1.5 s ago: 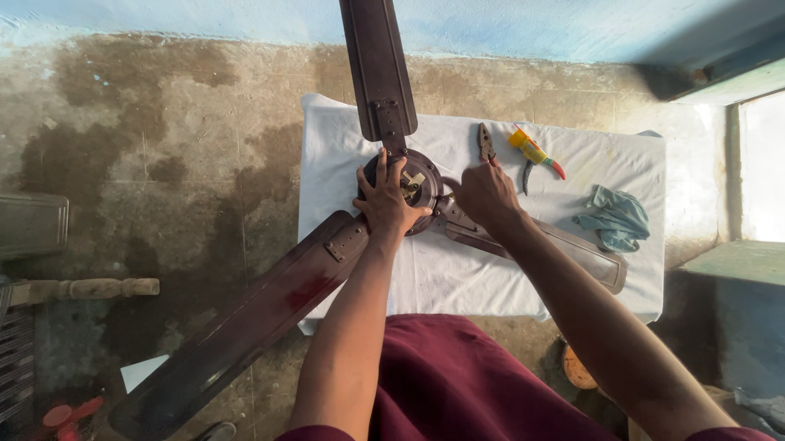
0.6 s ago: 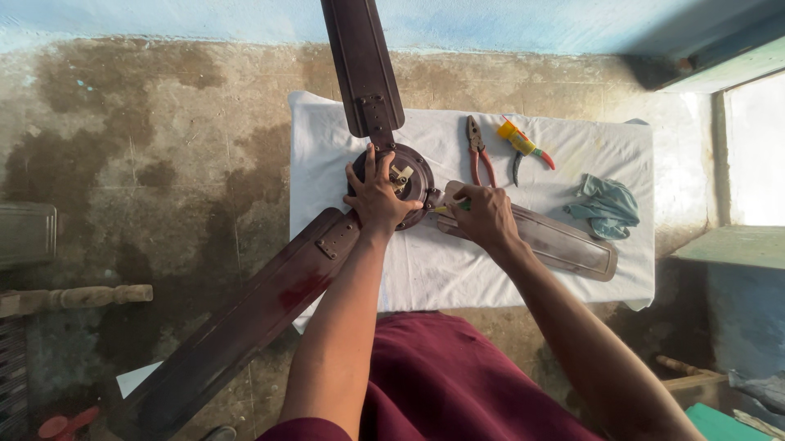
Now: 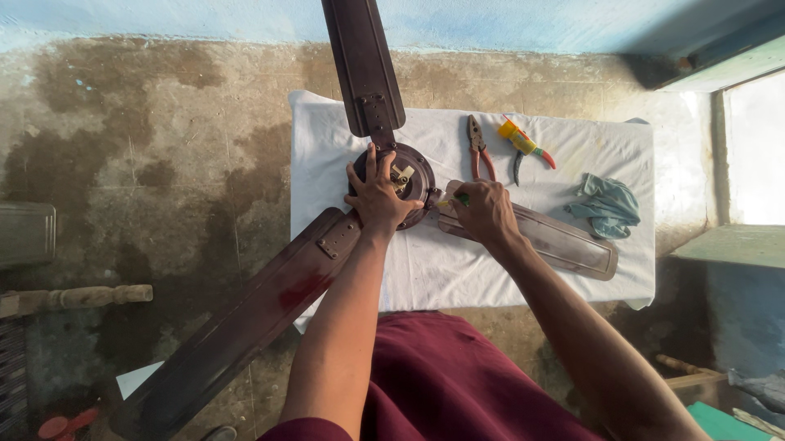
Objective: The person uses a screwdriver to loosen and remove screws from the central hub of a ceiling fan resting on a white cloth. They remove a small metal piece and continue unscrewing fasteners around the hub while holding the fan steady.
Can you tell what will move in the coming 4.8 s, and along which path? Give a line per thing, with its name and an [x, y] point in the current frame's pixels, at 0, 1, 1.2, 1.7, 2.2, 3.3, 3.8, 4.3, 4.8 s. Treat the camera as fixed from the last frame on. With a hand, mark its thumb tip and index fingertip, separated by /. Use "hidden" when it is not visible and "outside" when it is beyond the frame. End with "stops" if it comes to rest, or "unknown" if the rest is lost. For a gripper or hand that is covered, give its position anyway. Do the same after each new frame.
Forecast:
green-handled screwdriver: [455, 201] [451, 197] [449, 198] [437, 197] [437, 200] [432, 201] [441, 205] [476, 180] [463, 165]
left hand: [422, 206]/[394, 154] [420, 207]/[393, 154] [420, 207]/[393, 155] [421, 207]/[394, 156] [420, 207]/[394, 155] [421, 207]/[394, 155] [420, 207]/[393, 155] [418, 208]/[390, 154] [427, 216]/[386, 168]
right hand: [454, 202]/[456, 196] [454, 199]/[449, 190] [455, 197]/[450, 191] [440, 201]/[445, 203] [443, 205]/[445, 204] [434, 212]/[445, 203] [458, 199]/[451, 199] [482, 187]/[482, 178] [470, 168]/[469, 162]

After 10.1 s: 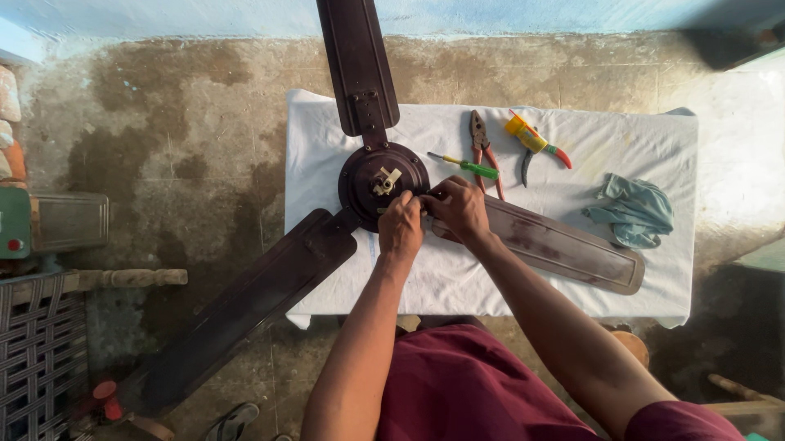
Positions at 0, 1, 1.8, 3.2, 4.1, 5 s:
left hand: [414, 208]/[415, 207] [420, 207]/[417, 208] [415, 207]/[415, 208] [418, 214]/[410, 204] [431, 246]/[425, 227] [426, 225]/[434, 220]
right hand: [426, 197]/[435, 190] [423, 192]/[428, 190] [426, 200]/[430, 188] [426, 200]/[422, 186] [427, 217]/[434, 204] [426, 215]/[435, 212]

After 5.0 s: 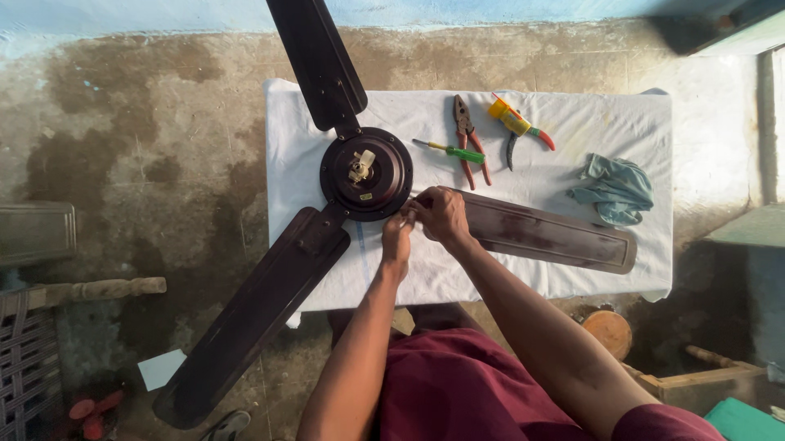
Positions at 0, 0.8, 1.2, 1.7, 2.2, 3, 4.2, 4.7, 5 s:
left hand: [412, 214]/[420, 208] [401, 207]/[412, 208] [400, 210]/[411, 210] [399, 210]/[408, 204] [401, 209]/[409, 202] [366, 191]/[365, 190] [398, 217]/[404, 204] [389, 221]/[405, 194] [395, 219]/[396, 217]
right hand: [412, 204]/[421, 200] [420, 206]/[419, 197] [416, 204]/[419, 203] [416, 208]/[416, 195] [417, 206]/[419, 199] [422, 179]/[419, 173] [404, 167]/[410, 163] [398, 163]/[420, 173] [406, 160]/[423, 162]

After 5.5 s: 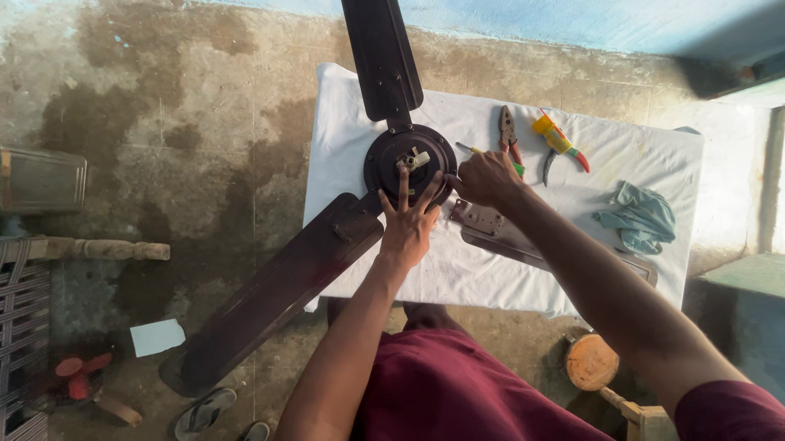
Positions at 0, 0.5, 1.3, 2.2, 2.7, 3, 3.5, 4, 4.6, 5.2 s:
left hand: [428, 220]/[429, 221] [426, 225]/[426, 224] [430, 224]/[427, 223] [430, 225]/[426, 225] [434, 227]/[427, 227] [432, 229]/[426, 227] [436, 229]/[428, 227] [440, 231]/[430, 228] [451, 216]/[445, 214] [426, 203]/[366, 145]
right hand: [448, 175]/[471, 187] [448, 170]/[467, 180] [454, 175]/[466, 175] [453, 178]/[466, 170] [454, 177]/[459, 175] [457, 180]/[466, 186] [454, 180]/[466, 179] [457, 175]/[467, 184] [449, 216]/[456, 212] [452, 188]/[447, 189]

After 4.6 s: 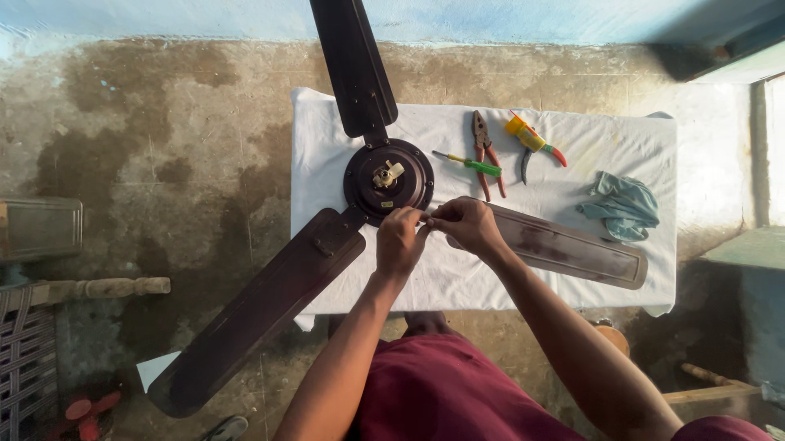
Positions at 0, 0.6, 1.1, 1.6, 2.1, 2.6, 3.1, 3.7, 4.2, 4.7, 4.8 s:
left hand: [432, 222]/[426, 220] [409, 211]/[344, 159] [410, 208]/[351, 163] stops
right hand: [430, 222]/[438, 217] [433, 194]/[428, 195] [431, 194]/[429, 196] [431, 204]/[432, 198] [431, 208]/[428, 195] [423, 203]/[431, 197] [424, 197]/[426, 193] [424, 197]/[435, 194] [421, 201]/[441, 195] [423, 201]/[441, 198] [428, 200]/[440, 195]

